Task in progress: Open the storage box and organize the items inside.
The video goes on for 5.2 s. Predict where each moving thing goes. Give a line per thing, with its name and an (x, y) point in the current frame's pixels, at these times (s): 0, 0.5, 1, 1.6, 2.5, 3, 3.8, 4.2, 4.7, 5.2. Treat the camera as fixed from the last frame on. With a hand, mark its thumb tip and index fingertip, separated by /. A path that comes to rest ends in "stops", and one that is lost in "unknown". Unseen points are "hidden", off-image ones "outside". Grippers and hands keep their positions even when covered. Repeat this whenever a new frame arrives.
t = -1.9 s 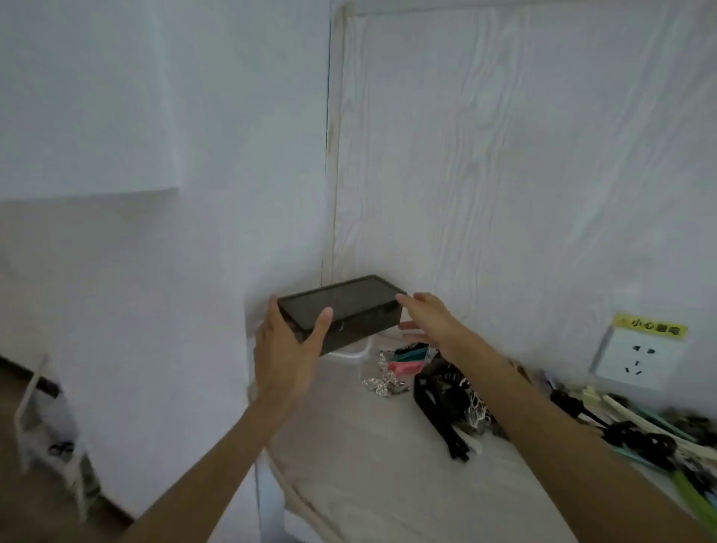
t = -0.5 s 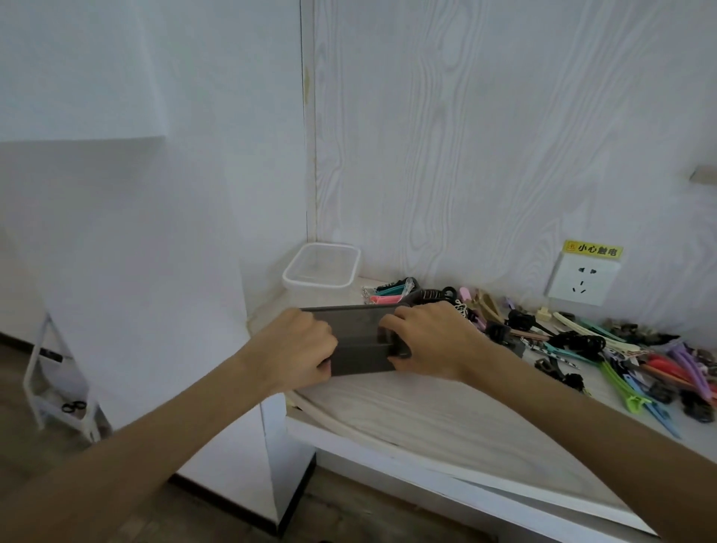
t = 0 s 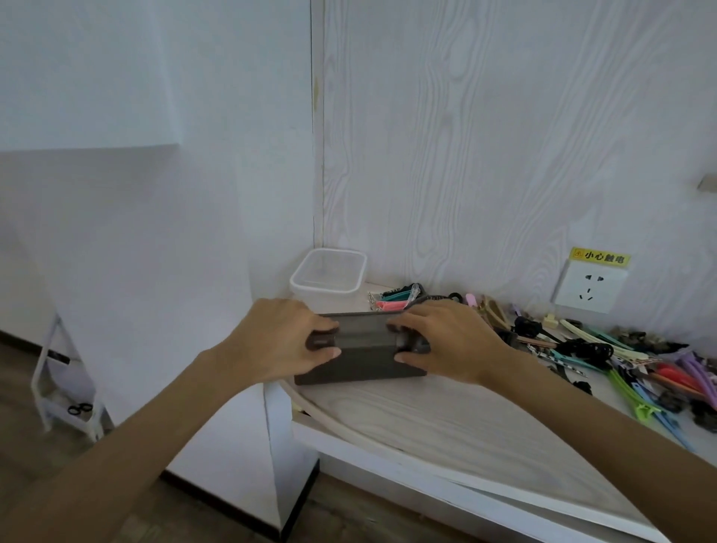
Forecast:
smoky translucent storage box with hinged lid: (361, 348) (354, 348) (354, 341) (324, 329) stops
small black claw clip: (553, 379) (553, 379) (553, 379) (553, 379) (553, 384) (406, 305) hidden hidden hidden hidden
small black claw clip: (581, 390) (581, 390) (581, 390) (581, 390) (596, 387) (455, 316) hidden hidden hidden hidden
small dark claw clip: (706, 416) (706, 416) (706, 416) (706, 416) (706, 416) (706, 416) (706, 416) (711, 415) outside outside
left hand: (344, 346)/(340, 330) (305, 261)/(301, 263) (320, 275)/(312, 248) (547, 391)/(548, 374) (579, 395)/(577, 366) (416, 304)/(405, 280) (453, 346)/(448, 345) (464, 340)/(459, 331) (680, 386)/(683, 373) (694, 406)/(692, 384)
right hand: (394, 356)/(386, 322) (416, 354)/(413, 345) (412, 351)/(401, 326) (608, 417)/(602, 392) (583, 387)/(578, 367) (448, 322)/(445, 303) (495, 372)/(472, 355) (663, 382)/(636, 370) outside/(697, 390) outside/(711, 398)

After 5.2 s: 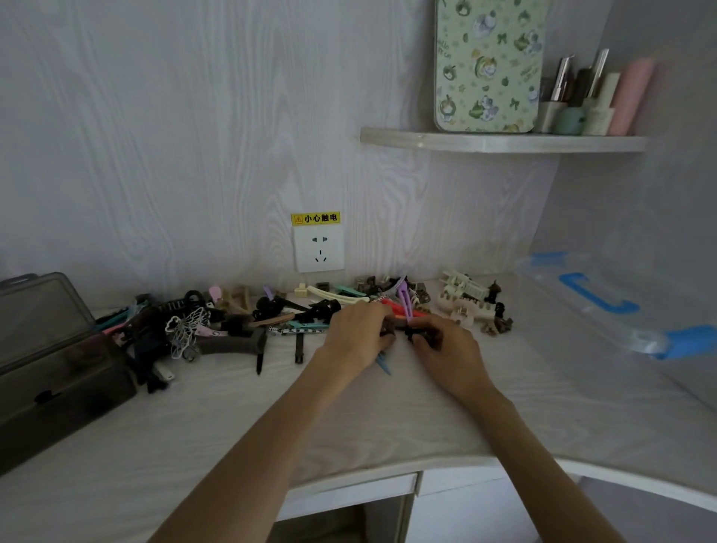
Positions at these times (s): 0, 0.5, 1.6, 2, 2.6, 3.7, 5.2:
small brown claw clip: (388, 326) (362, 319) hidden hidden hidden hidden hidden
small dark claw clip: (427, 335) (427, 333) (217, 348) hidden hidden hidden hidden
small brown flower clip: (431, 336) (431, 336) (431, 336) (431, 336) (445, 334) (174, 329) hidden
small brown flower clip: (503, 325) (503, 325) (503, 325) (500, 329) (495, 337) (283, 310) hidden
left hand: (395, 332)/(395, 313) (369, 321)/(362, 311) (129, 334)/(144, 320) (385, 336)/(403, 327) (471, 333)/(456, 308) (206, 324)/(206, 318) (232, 375)/(238, 333)
right hand: (414, 336)/(405, 321) (417, 332)/(408, 318) (212, 343)/(195, 337) (463, 342)/(449, 330) (477, 338)/(485, 328) (267, 319)/(259, 314) (338, 306)/(322, 276)

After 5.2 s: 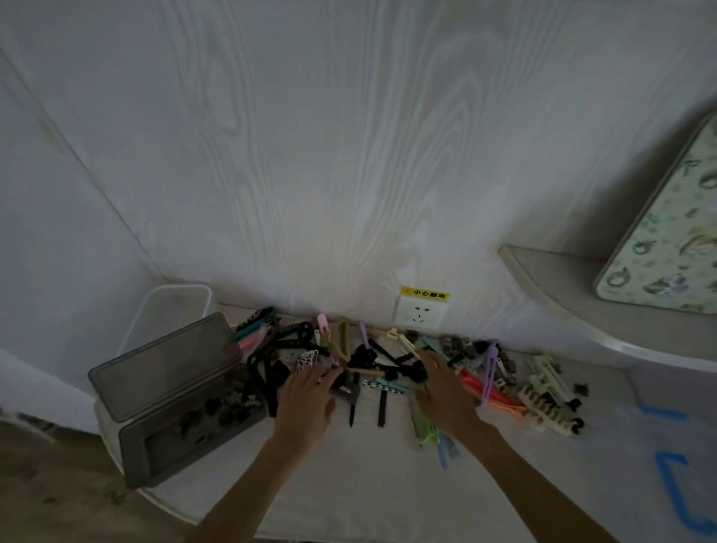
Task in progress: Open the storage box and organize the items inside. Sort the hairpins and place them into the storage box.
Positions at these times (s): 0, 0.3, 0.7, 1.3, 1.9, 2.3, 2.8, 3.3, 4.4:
black rounded hair clip: (414, 371) (420, 400) (377, 377) hidden hidden hidden hidden hidden hidden
left hand: (330, 424)/(338, 386) (342, 394)/(332, 378) (299, 363)/(293, 351) (220, 394)/(231, 380) (374, 385)/(395, 369) (390, 372)/(393, 371) (402, 400)/(393, 391) (416, 384)/(416, 375) (355, 360)/(356, 349)
right hand: (422, 389)/(415, 348) (414, 408)/(415, 398) (363, 374)/(361, 373) (321, 395)/(303, 394) (445, 401)/(424, 370) (455, 413)/(444, 398) (439, 419)/(442, 410) (443, 398)/(434, 378) (403, 384)/(385, 371)

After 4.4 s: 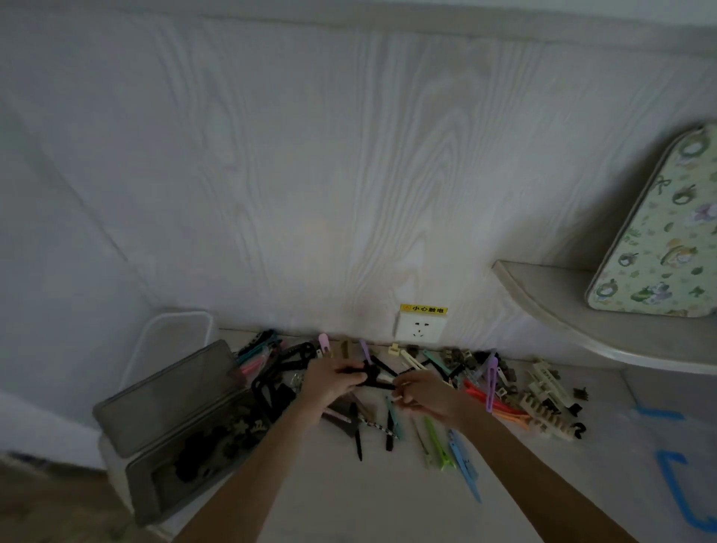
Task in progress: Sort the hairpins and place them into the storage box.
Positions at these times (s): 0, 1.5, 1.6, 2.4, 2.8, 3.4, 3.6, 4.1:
smoky translucent storage box with hinged lid: (188, 437) (176, 436) (167, 440) (161, 443) (161, 443) (166, 435) (165, 436) (167, 441)
large black claw clip: (272, 408) (272, 408) (277, 418) (280, 442) stops
left hand: (360, 379)/(360, 368) (263, 447)/(257, 404) (257, 437)/(249, 397) (306, 394)/(300, 385) (298, 378)/(288, 379) (188, 466)/(193, 440) (178, 471)/(178, 448) (125, 503)/(100, 502)
right hand: (409, 400)/(390, 388) (270, 397)/(258, 372) (275, 395)/(267, 378) (332, 366)/(327, 369) (335, 384)/(344, 387) (342, 356)/(334, 343) (344, 356)/(347, 329) (230, 417)/(235, 387)

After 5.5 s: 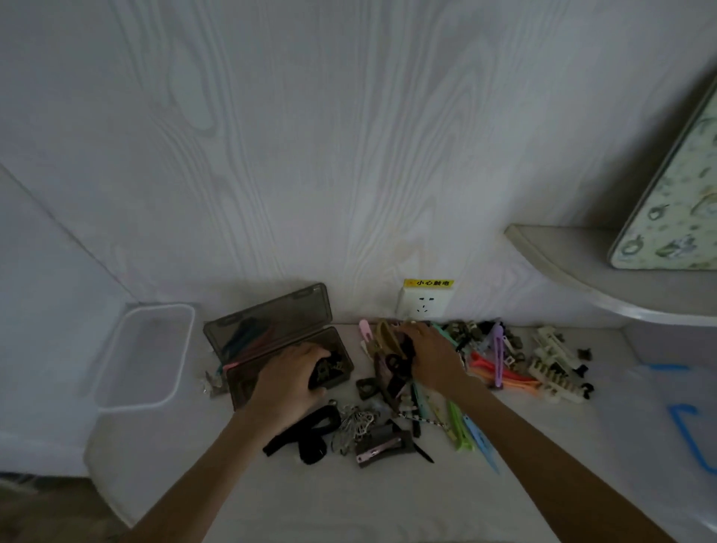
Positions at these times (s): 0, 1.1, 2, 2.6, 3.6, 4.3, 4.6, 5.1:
large black claw clip: (304, 432) (304, 432) (304, 432) (304, 432) (308, 441) (314, 442) stops
left hand: (329, 379)/(330, 344) (389, 388)/(398, 367) (405, 382)/(401, 380) (290, 358)/(288, 351) (314, 431)/(323, 409) (403, 331)/(408, 321) (404, 331)/(411, 319) (418, 346)/(423, 329)
right hand: (411, 360)/(399, 331) (443, 407)/(439, 400) (420, 368)/(422, 374) (326, 366)/(312, 333) (382, 426)/(360, 410) (465, 339)/(450, 317) (440, 325)/(449, 325) (446, 333)/(441, 328)

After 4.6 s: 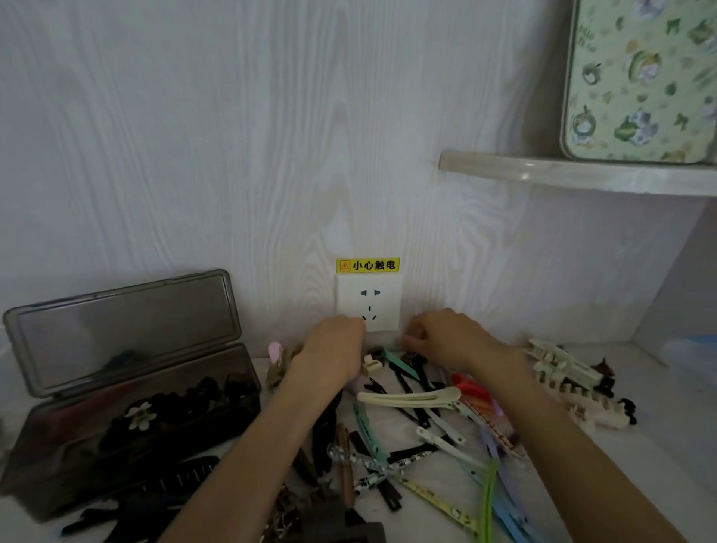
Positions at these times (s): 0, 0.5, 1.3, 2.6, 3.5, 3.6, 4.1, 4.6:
small cream claw clip: (372, 364) (372, 364) hidden (358, 320) (235, 373) stops
left hand: (350, 353)/(360, 341) (370, 371)/(376, 349) (189, 349)/(228, 323) (350, 332)/(359, 312) (199, 334)/(209, 327) (236, 315)/(252, 312) (463, 361)/(476, 347) (412, 352)/(422, 335)
right hand: (398, 338)/(413, 345) (409, 353)/(402, 348) (275, 342)/(259, 325) (401, 379)/(390, 368) (289, 361)/(277, 358) (357, 354)/(345, 355) (523, 372)/(507, 357) (495, 370)/(484, 354)

